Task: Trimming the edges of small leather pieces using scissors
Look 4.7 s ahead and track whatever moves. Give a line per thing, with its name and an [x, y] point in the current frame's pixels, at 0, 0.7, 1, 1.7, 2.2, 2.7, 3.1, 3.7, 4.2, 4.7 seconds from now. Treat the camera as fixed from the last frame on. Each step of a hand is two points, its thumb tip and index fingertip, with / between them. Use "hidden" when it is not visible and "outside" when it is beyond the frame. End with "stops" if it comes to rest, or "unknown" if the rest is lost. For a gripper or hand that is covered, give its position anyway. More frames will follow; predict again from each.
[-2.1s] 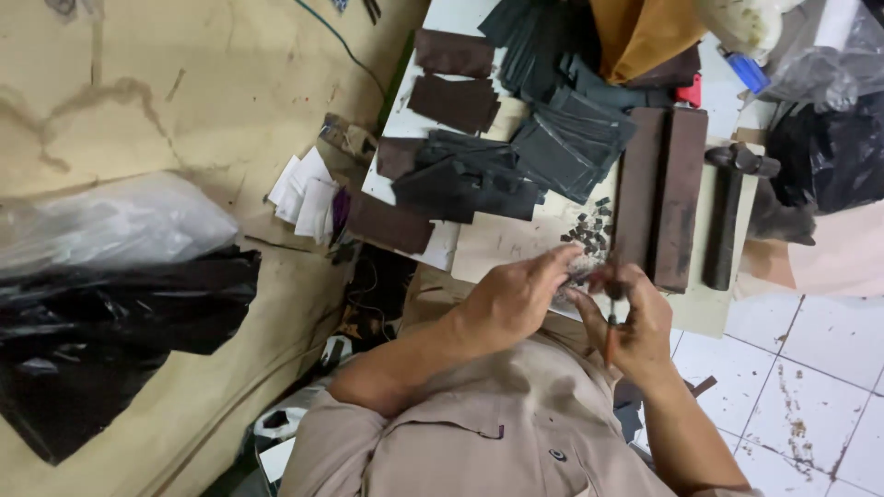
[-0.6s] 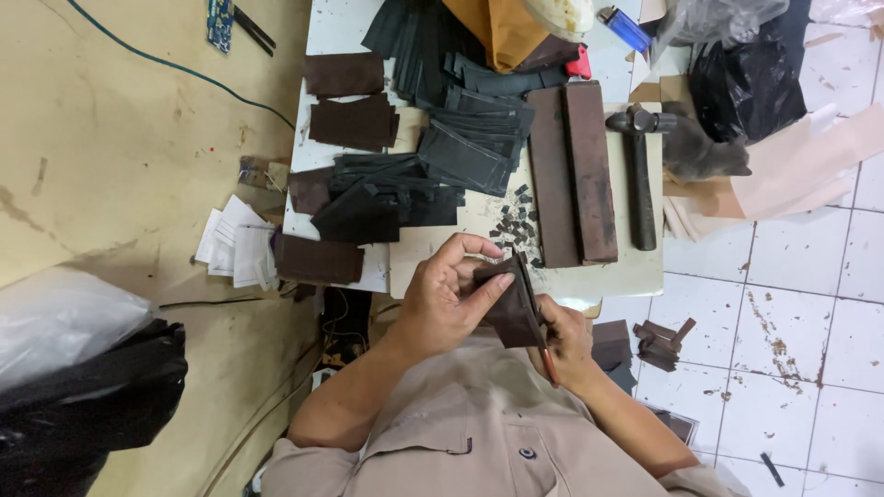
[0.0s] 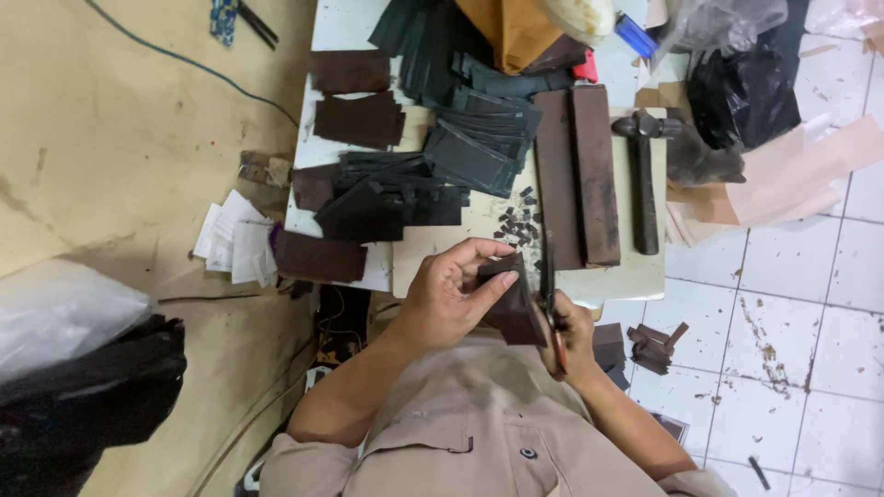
scissors with red-brown handles: [550, 301] [527, 254] [538, 247] [541, 248] stops
brown leather piece: [511, 301] [306, 255] [319, 254] [340, 257] [324, 261] [310, 114] [375, 115] stops
stack of brown leather pieces: [320, 258] [320, 258] [320, 258] [341, 259] [325, 265] [311, 117] [376, 119] [369, 121] stops
left hand: [513, 275]/[514, 253] [287, 246]/[272, 238] [316, 254]/[265, 235] [326, 267]/[317, 242] [316, 277]/[307, 260] [311, 134]/[310, 97] [359, 106]/[358, 101] [355, 136]/[349, 133] [351, 60]/[353, 30] [362, 70]/[358, 47]
right hand: [533, 303]/[534, 317] [511, 253]/[512, 273] [525, 248]/[519, 259] stops

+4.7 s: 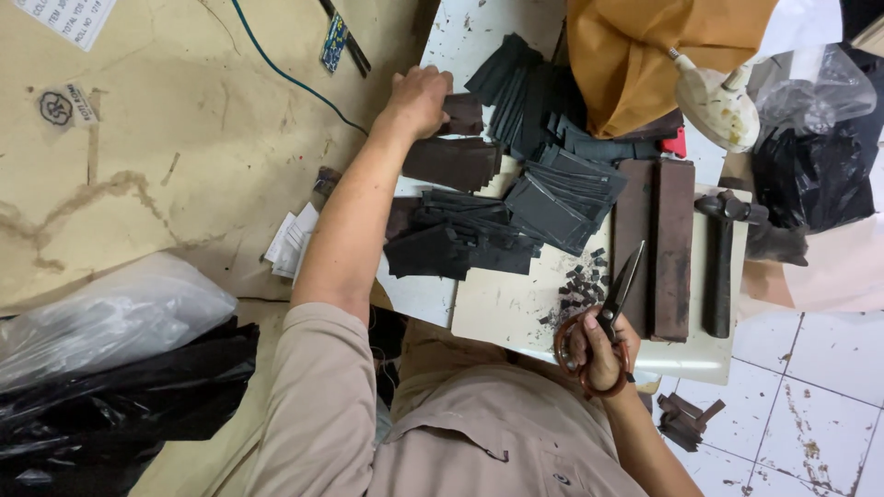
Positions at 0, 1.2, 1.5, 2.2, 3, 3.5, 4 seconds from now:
scissors with red-brown handles: [608, 316] [610, 355] [630, 373] [652, 376] [658, 387] [647, 364] [589, 385]
black leather piece: [425, 253] [453, 285] [536, 356] [563, 378] [574, 371] [572, 364] [577, 390]
left hand: [446, 117]/[446, 96] [462, 275]/[462, 267] [535, 327]/[539, 316] [577, 356]/[580, 352] [579, 351]/[582, 351] [587, 355]/[593, 343] [580, 358]/[596, 315]
right hand: [591, 318]/[583, 325] [582, 355]/[584, 351] [623, 386]/[631, 363] [650, 393]/[665, 361] [594, 383]/[619, 383] [603, 347]/[618, 349] [576, 397]/[578, 400]

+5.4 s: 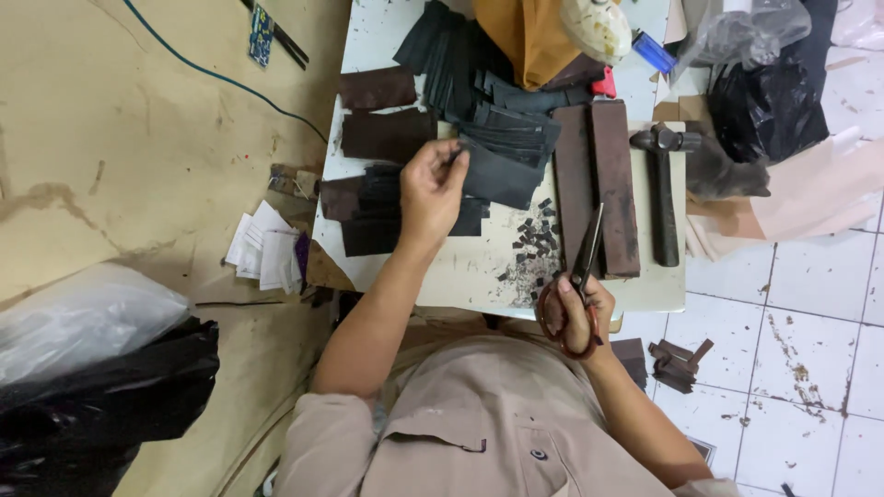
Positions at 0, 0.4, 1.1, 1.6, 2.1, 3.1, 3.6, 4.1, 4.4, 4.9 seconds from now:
scissors with red-brown handles: [577, 280] [580, 279] [579, 275] [576, 294] [610, 283] [587, 272] [590, 260] [581, 256] [573, 253] [564, 257]
black leather piece: [376, 235] [376, 235] [383, 233] [431, 260] [532, 301] [528, 299] [528, 290] [519, 289] [514, 288] [509, 295]
left hand: [464, 153]/[461, 144] [506, 179]/[505, 134] [403, 230]/[398, 216] [445, 254]/[437, 238] [534, 278]/[535, 269] [527, 277]/[525, 288] [499, 286]/[504, 286] [490, 280]/[494, 290] [483, 288]/[482, 293] [477, 288]/[476, 295]
right hand: [561, 279]/[553, 307] [567, 278]/[557, 285] [565, 277]/[555, 287] [551, 303]/[562, 303] [574, 284]/[582, 279] [557, 278]/[556, 286] [566, 264]/[562, 271] [557, 261]/[555, 269] [554, 258]/[552, 267] [539, 263]/[539, 275]

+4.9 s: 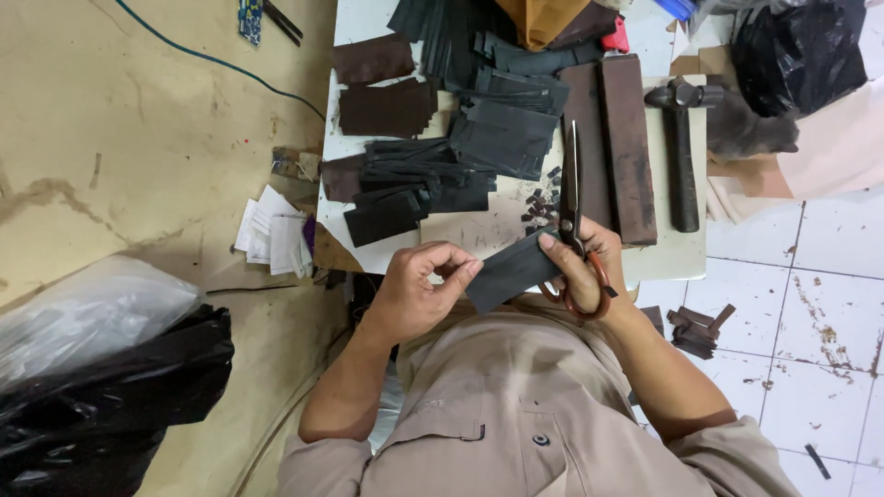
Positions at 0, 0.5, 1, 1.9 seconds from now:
scissors with red-brown handles: [569, 228] [509, 229] [501, 249] [501, 249]
black leather piece: [512, 271] [481, 235] [519, 216] [525, 198]
left hand: [478, 265]/[478, 272] [464, 222]/[464, 219] [505, 202]/[497, 200] [516, 188]/[512, 187]
right hand: [543, 236]/[544, 248] [490, 248]/[501, 228] [501, 236]/[507, 221] [629, 183]/[664, 139]

